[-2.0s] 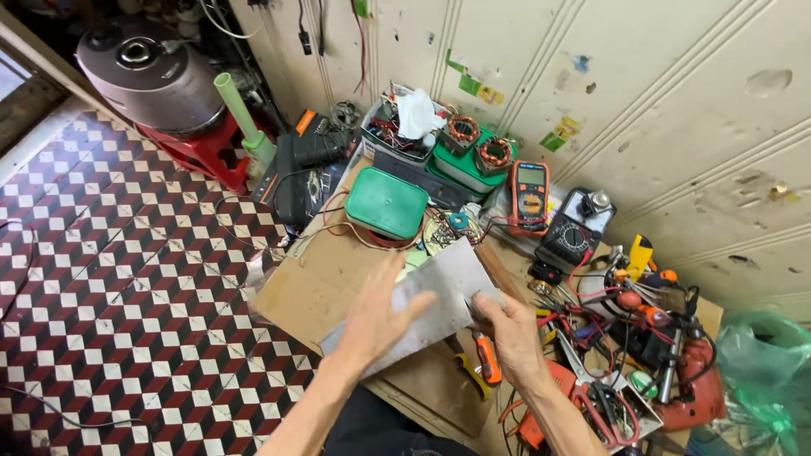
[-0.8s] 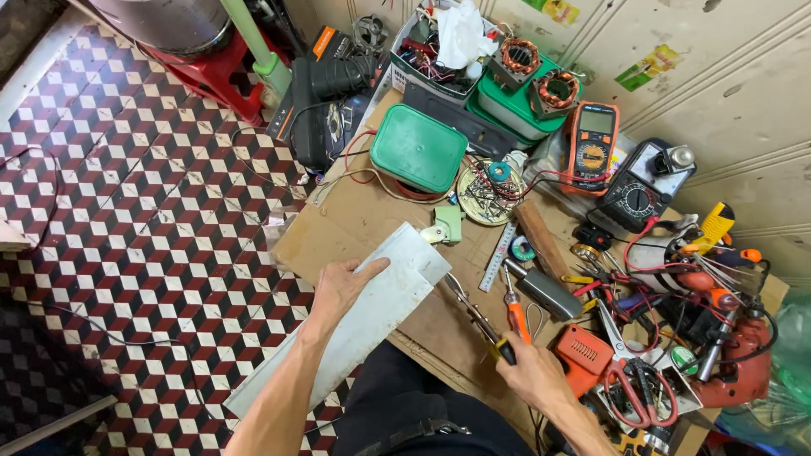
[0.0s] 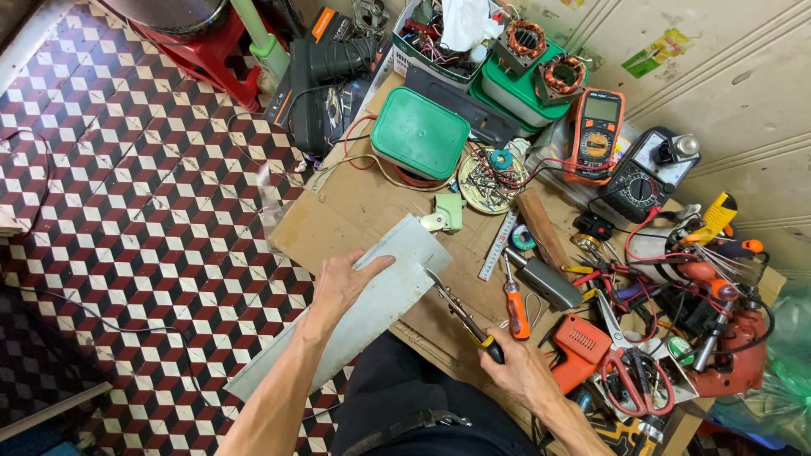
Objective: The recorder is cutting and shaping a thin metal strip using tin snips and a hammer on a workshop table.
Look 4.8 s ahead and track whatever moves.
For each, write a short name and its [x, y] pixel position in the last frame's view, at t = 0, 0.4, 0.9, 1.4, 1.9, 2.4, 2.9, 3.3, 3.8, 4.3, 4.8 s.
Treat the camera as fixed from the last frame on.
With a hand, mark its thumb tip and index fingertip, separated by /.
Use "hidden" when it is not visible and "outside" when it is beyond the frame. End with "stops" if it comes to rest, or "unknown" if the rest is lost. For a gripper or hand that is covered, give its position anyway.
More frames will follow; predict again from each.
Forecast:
grey sheet metal strip: [352, 317] [335, 328] [337, 329] [332, 328] [336, 330] [337, 328] [341, 329] [352, 316] [352, 332] [343, 320] [345, 294]
yellow-and-black-handled tin snips: [466, 318] [457, 326] [457, 324] [453, 328] [455, 320] [463, 319] [457, 317] [462, 316] [459, 322] [443, 312] [439, 294]
left hand: [390, 260]/[374, 270] [388, 270]/[371, 271] [384, 271]/[364, 274] [386, 271]/[363, 272] [381, 264]/[352, 278] [377, 262]/[360, 265] [387, 267]/[365, 276] [394, 259]/[388, 267] [403, 274]/[405, 270] [386, 273]/[387, 269] [388, 238]/[387, 241]
right hand: [483, 354]/[486, 339] [481, 360]/[485, 348] [480, 361]/[484, 352] [473, 365]/[480, 359] [473, 357]/[481, 351] [481, 359]/[486, 351] [474, 352]/[478, 343] [480, 352]/[483, 335] [476, 359]/[482, 340] [459, 347]/[466, 329] [445, 319]/[454, 298]

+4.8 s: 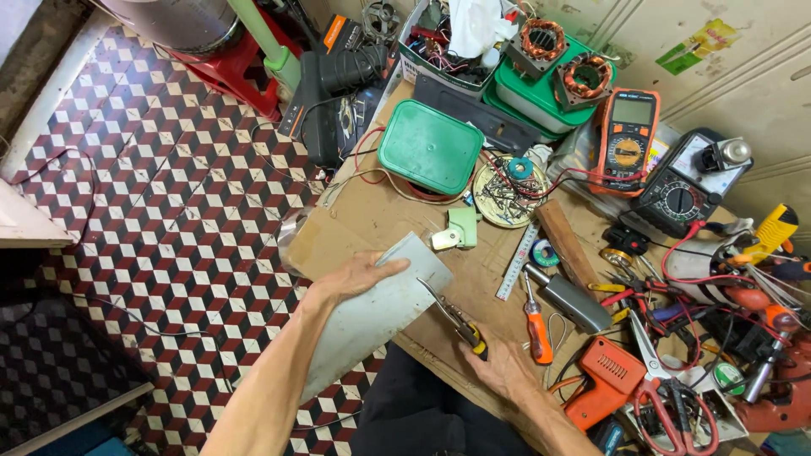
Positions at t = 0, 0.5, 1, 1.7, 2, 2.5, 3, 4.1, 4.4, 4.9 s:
grey sheet metal strip: [360, 319] [365, 310] [366, 310] [363, 334] [368, 331] [367, 327] [362, 327] [368, 337] [366, 335] [371, 325]
yellow-and-black-handled tin snips: [456, 319] [461, 313] [463, 312] [468, 321] stops
left hand: [403, 264]/[403, 263] [414, 231]/[396, 257] [416, 231]/[400, 259] [409, 252]/[403, 262] [412, 251]/[405, 265] [418, 246]/[402, 266] [422, 244]/[403, 265] [427, 260]/[399, 285] [426, 259]/[397, 285] [428, 252]/[403, 277]
right hand: [463, 346]/[473, 322] [466, 336]/[477, 326] [468, 336]/[478, 326] [478, 349]/[484, 327] [486, 357]/[490, 334] [480, 346]/[483, 321] [478, 349]/[477, 315] [478, 353]/[483, 326] [470, 350]/[478, 326] [471, 345]/[481, 329]

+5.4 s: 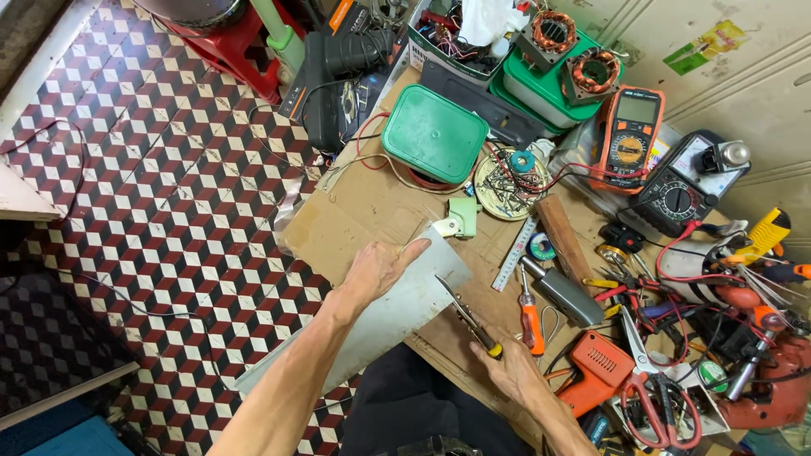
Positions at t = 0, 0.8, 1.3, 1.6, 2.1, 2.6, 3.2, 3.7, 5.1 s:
grey sheet metal strip: [367, 322] [360, 331] [361, 319] [361, 316] [366, 322] [326, 287] [453, 279] [490, 284] [508, 234]
yellow-and-black-handled tin snips: [470, 318] [462, 322] [464, 318] [460, 316] [470, 319] [501, 322] [501, 383] [464, 370] [460, 345]
left hand: [422, 247]/[398, 271] [419, 258]/[398, 279] [425, 248]/[396, 269] [421, 248]/[397, 265] [423, 248]/[396, 271] [276, 180]/[286, 207] [353, 311]/[346, 281] [396, 311]/[401, 301] [410, 275]/[413, 262]
right hand: [471, 344]/[483, 323] [463, 344]/[468, 314] [459, 338]/[467, 325] [458, 335]/[467, 326] [471, 343]/[488, 325] [494, 357]/[500, 352] [505, 425]/[515, 394] [460, 414]/[470, 410] [453, 393]/[475, 370]

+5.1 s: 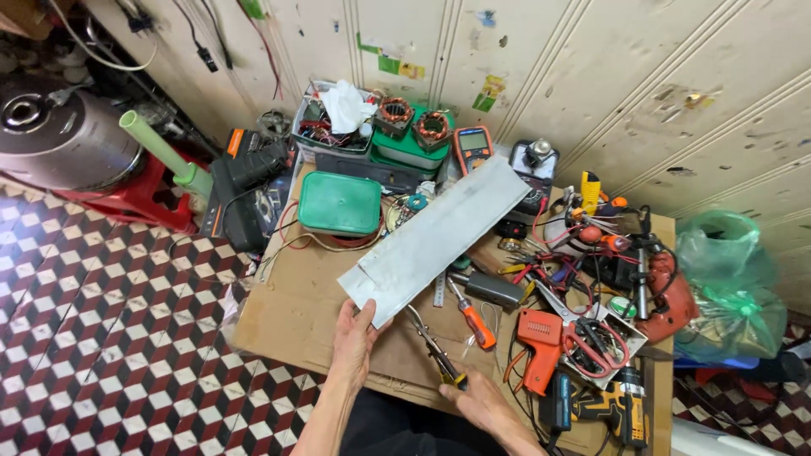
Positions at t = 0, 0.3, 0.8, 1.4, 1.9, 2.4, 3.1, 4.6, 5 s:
grey sheet metal strip: [435, 241] [400, 269] [390, 268] stops
yellow-and-black-handled tin snips: [435, 350] [451, 379] [434, 358] [426, 369] [426, 369] [428, 367] stops
left hand: [370, 302]/[370, 293] [328, 362]/[330, 348] [356, 346]/[356, 336] [369, 362]/[368, 351] [369, 360]/[372, 354] [374, 357]/[376, 351] [374, 357]/[377, 352] stops
right hand: [443, 393]/[455, 368] [463, 418]/[463, 388] [454, 388]/[457, 357] [450, 400]/[443, 366] [450, 399]/[447, 365] [451, 399]/[448, 364] [455, 397]/[449, 365] [459, 404]/[455, 372] [462, 396]/[456, 362]

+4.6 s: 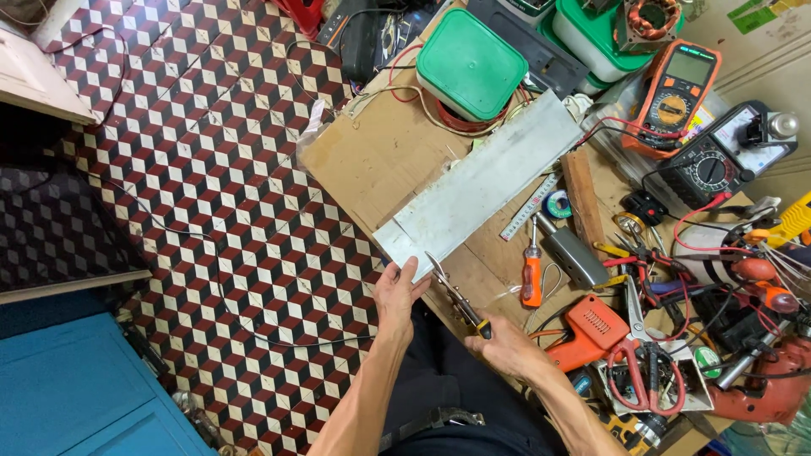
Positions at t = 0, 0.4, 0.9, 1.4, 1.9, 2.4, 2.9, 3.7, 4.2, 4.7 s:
right hand: [465, 344]/[476, 315] [471, 338]/[483, 306] [466, 341]/[475, 309] [466, 344]/[475, 310] [466, 344]/[474, 314] [468, 345]/[473, 317] [469, 344]/[475, 311] [464, 331]/[476, 305] [454, 331]/[467, 306] [454, 326]/[469, 309]

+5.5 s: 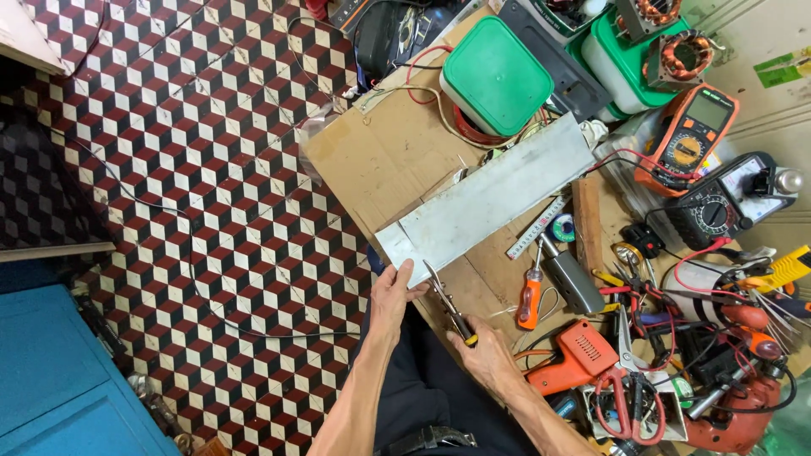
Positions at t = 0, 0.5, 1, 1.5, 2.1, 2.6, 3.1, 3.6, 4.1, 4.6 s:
left hand: [407, 262]/[417, 265] [399, 253]/[410, 254] [398, 259]/[411, 260] [398, 260]/[410, 260] [404, 234]/[403, 231] [408, 237]/[407, 237] [418, 232]/[418, 233] [401, 223]/[411, 238] [395, 216]/[411, 232] [393, 215]/[407, 225]
right hand: [450, 334]/[463, 318] [445, 343]/[454, 322] [440, 343]/[460, 323] [445, 344]/[457, 326] [456, 347]/[462, 321] [461, 354]/[461, 321] [472, 358]/[477, 319] [458, 353]/[465, 314] [456, 344]/[463, 310] [457, 337]/[460, 308]

